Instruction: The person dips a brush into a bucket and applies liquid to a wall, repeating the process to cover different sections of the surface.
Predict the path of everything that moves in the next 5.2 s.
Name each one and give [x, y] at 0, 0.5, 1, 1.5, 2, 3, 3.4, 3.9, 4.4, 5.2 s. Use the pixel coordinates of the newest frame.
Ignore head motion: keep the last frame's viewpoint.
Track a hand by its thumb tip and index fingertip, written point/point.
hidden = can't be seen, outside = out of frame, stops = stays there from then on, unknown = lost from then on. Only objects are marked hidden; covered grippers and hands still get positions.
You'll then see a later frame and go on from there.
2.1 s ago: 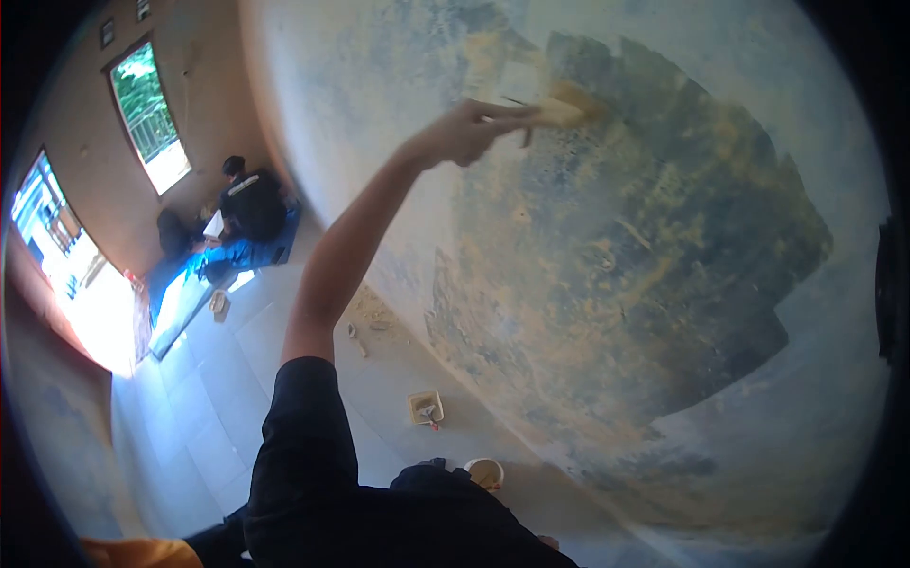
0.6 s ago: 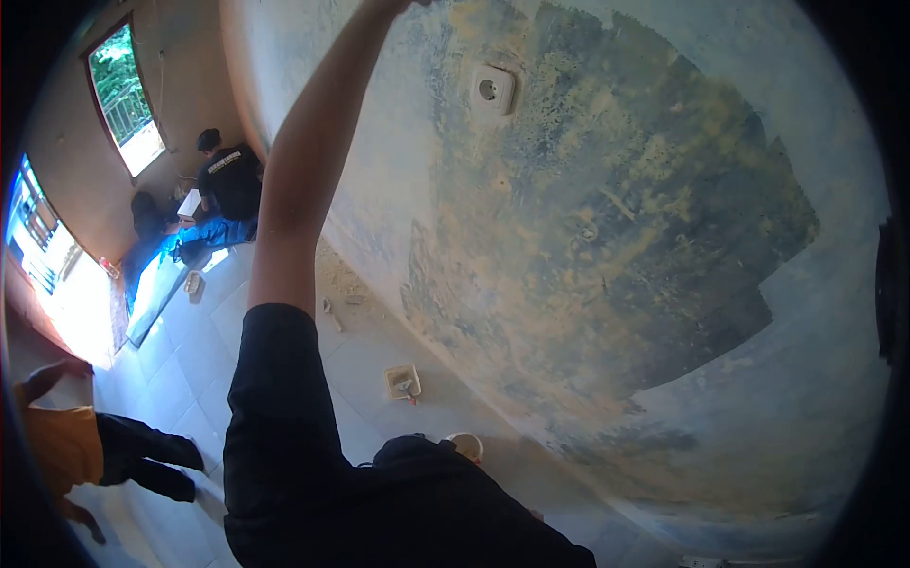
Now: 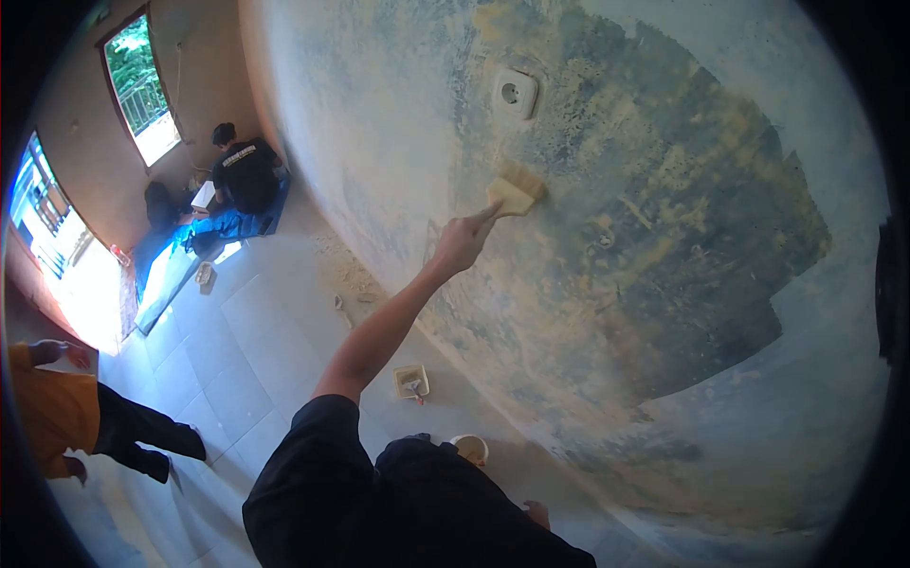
wide paintbrush with cream handle: [510, 196] [499, 144] [450, 117] [510, 157] [467, 261] [785, 287] [811, 323] [692, 389] [670, 401] [642, 416]
left hand: [495, 219]/[501, 198] [492, 175]/[491, 154] [446, 142]/[444, 127] [495, 191]/[498, 172] [453, 272]/[456, 259] [754, 310]/[764, 280] [787, 349]/[793, 325] [676, 406]/[676, 389] [840, 324]/[840, 289] [632, 425]/[629, 415]
right hand: [521, 508]/[524, 505] [497, 530]/[501, 524] [533, 513]/[531, 513] [517, 519]/[518, 516] [504, 527]/[508, 520] [537, 547]/[534, 549] [556, 567]/outside [546, 563]/[548, 557] [572, 545]/[570, 545] [579, 533]/[577, 533]

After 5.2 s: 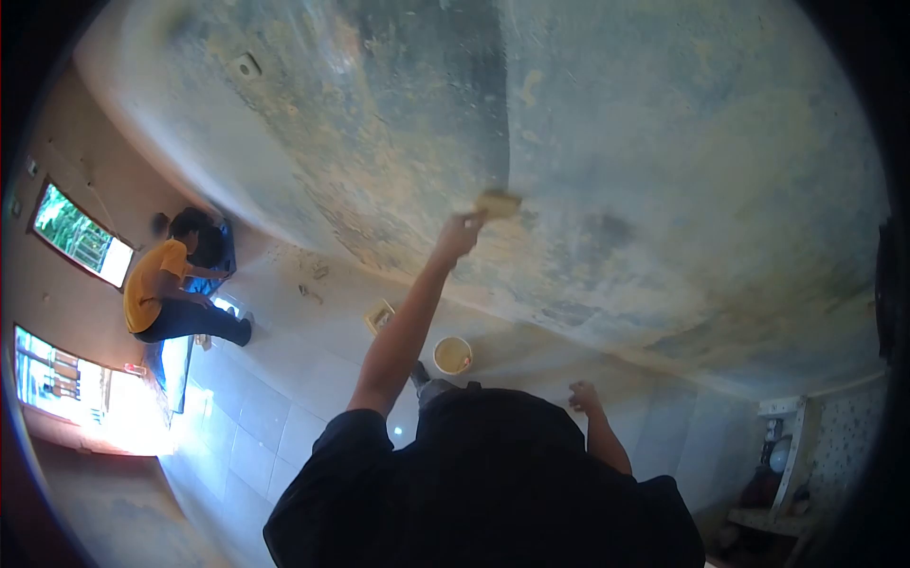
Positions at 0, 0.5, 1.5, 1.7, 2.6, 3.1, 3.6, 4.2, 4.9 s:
wide paintbrush with cream handle: [493, 207] [503, 181] [528, 109] [526, 64] [529, 193] [594, 244] [679, 117] [574, 6] [563, 180]
left hand: [481, 219]/[482, 215] [508, 9]/outside [515, 147]/[519, 131] [523, 92]/[523, 70] [529, 212]/[531, 200] [570, 276]/[560, 236] [471, 298]/[470, 282] [477, 310]/[483, 301] [457, 319]/[463, 313]
right hand: [570, 386]/[571, 387] [569, 441]/[569, 445] [575, 425]/[576, 428] [574, 446]/[576, 446] [580, 417]/[580, 420] [580, 282]/[558, 274] [673, 157]/[659, 152] [570, 30]/[553, 53] [572, 169]/[583, 180]

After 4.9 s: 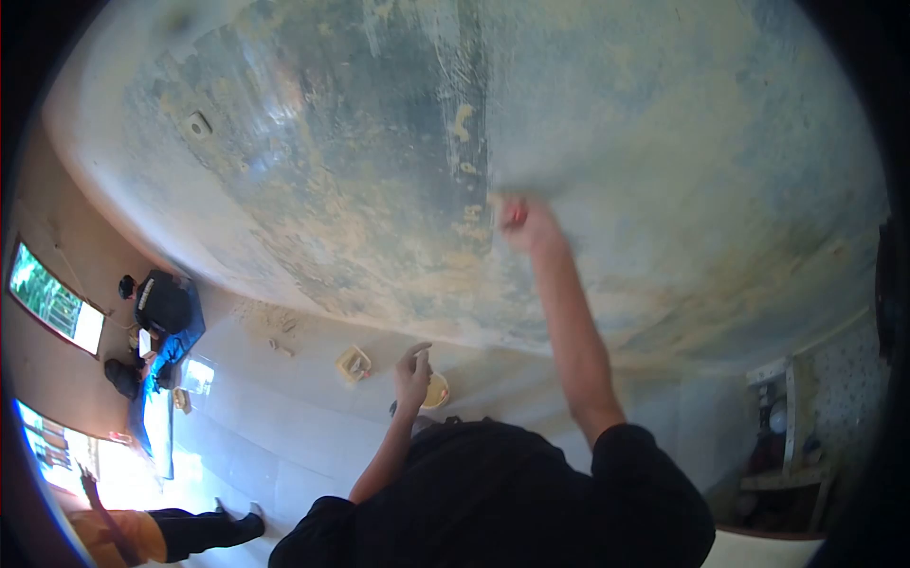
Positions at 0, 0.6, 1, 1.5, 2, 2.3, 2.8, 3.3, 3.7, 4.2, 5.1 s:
wide paintbrush with cream handle: [505, 206] [533, 117] [498, 302] [531, 173] [522, 236] [518, 261] [502, 251] [515, 224] [510, 286] [508, 196] [510, 208]
left hand: [424, 354]/[429, 347] [435, 345]/[440, 339] [432, 340]/[437, 333] [441, 345]/[447, 340] [440, 348]/[445, 343] [434, 345]/[439, 339] [439, 345]/[445, 340] [429, 346]/[434, 341] [440, 340]/[444, 334] [474, 335]/[479, 331] [456, 344]/[460, 340]
right hand: [513, 194]/[524, 202] [524, 94]/[526, 113] [498, 274]/[498, 288] [545, 165]/[543, 178] [564, 89]/[546, 109] [522, 274]/[517, 294] [507, 247]/[506, 252] [519, 240]/[511, 258] [504, 287]/[502, 303] [518, 210]/[509, 235] [512, 220]/[503, 241]

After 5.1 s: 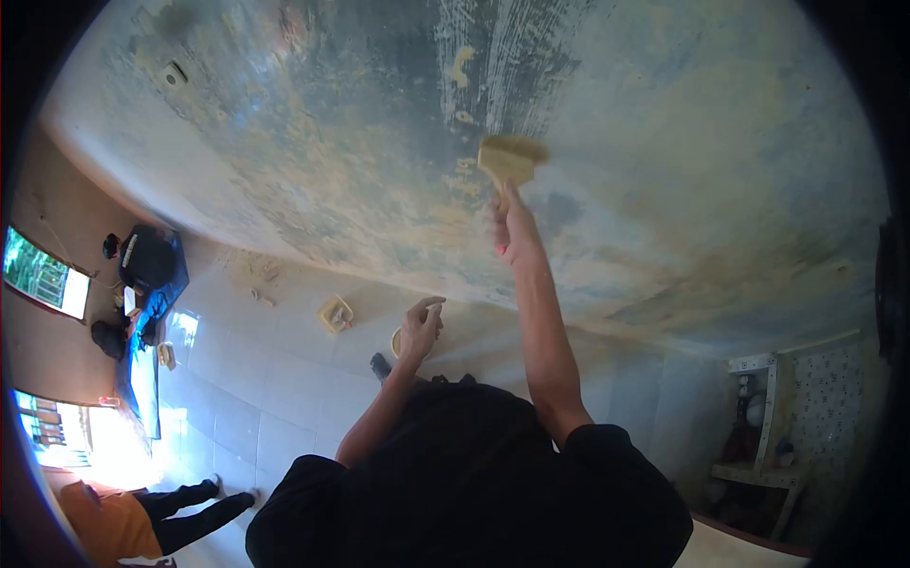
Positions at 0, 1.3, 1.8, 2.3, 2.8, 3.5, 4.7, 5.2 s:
wide paintbrush with cream handle: [508, 165] [416, 269] [399, 344] [405, 337] [400, 336] [407, 332] [404, 331] [397, 339]
left hand: [439, 305]/[443, 301] [428, 308]/[430, 313] [402, 357]/[402, 361] [403, 343]/[403, 345] [399, 341]/[400, 345] [400, 337]/[404, 341] [399, 338]/[399, 340] [397, 346]/[394, 350]
right hand: [508, 178]/[497, 200] [421, 288]/[409, 299] [487, 352]/[487, 363] [445, 357]/[450, 364] [431, 337]/[435, 338] [426, 328]/[424, 326] stops

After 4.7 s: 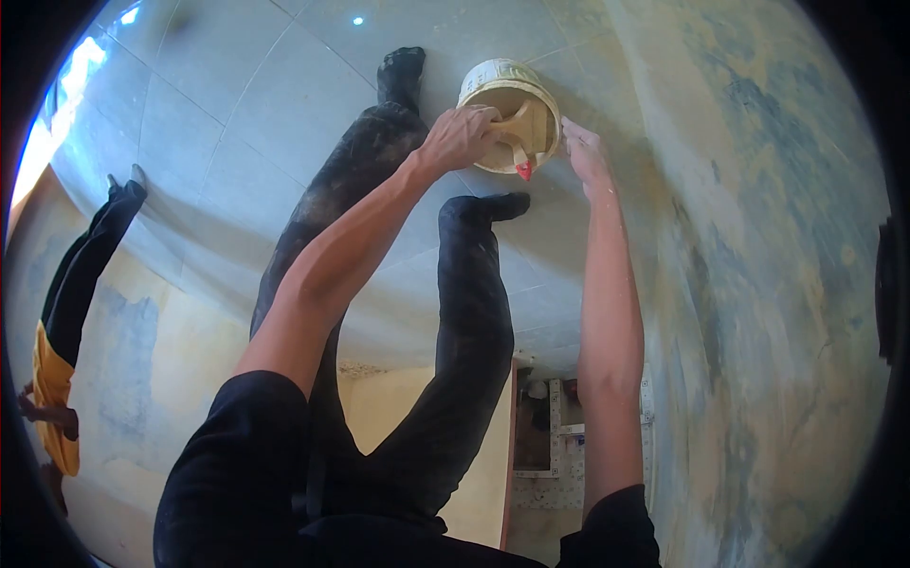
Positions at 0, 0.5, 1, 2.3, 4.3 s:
wide paintbrush with cream handle: [523, 126] [494, 141] [402, 311] hidden hidden
left hand: [500, 133]/[494, 125] [479, 163]/[464, 154] [355, 372]/[362, 331] unknown
right hand: [568, 137]/[560, 119] [566, 168]/[574, 149] [617, 348]/[625, 325] [582, 437]/[576, 426] [570, 428]/[570, 420]

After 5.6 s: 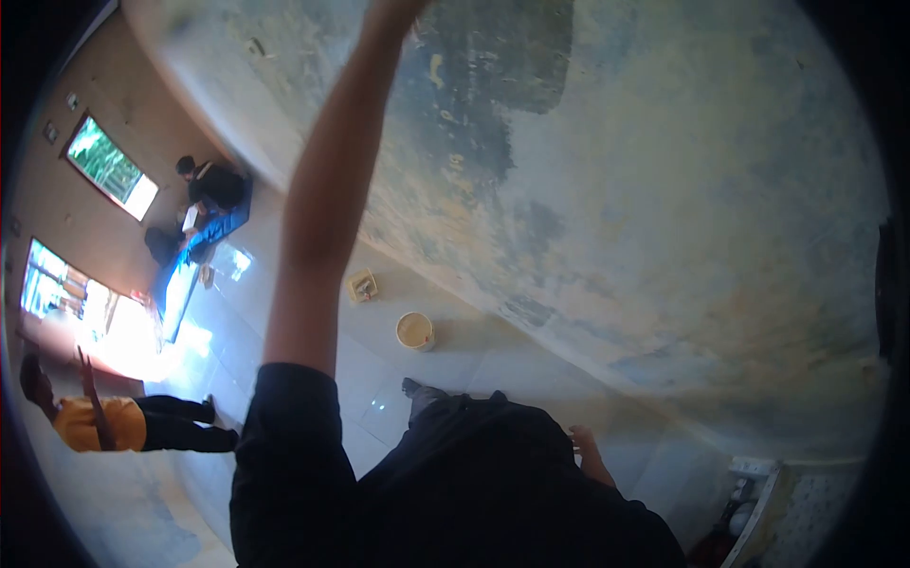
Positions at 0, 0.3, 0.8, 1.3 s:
wide paintbrush with cream handle: hidden [508, 129] [514, 173] hidden
left hand: outside [501, 168]/[499, 142] [495, 197]/[504, 179] [555, 95]/[542, 73]
right hand: [569, 430]/[567, 431] [563, 430]/[561, 430] [576, 407]/[576, 408] [573, 441]/[572, 439]

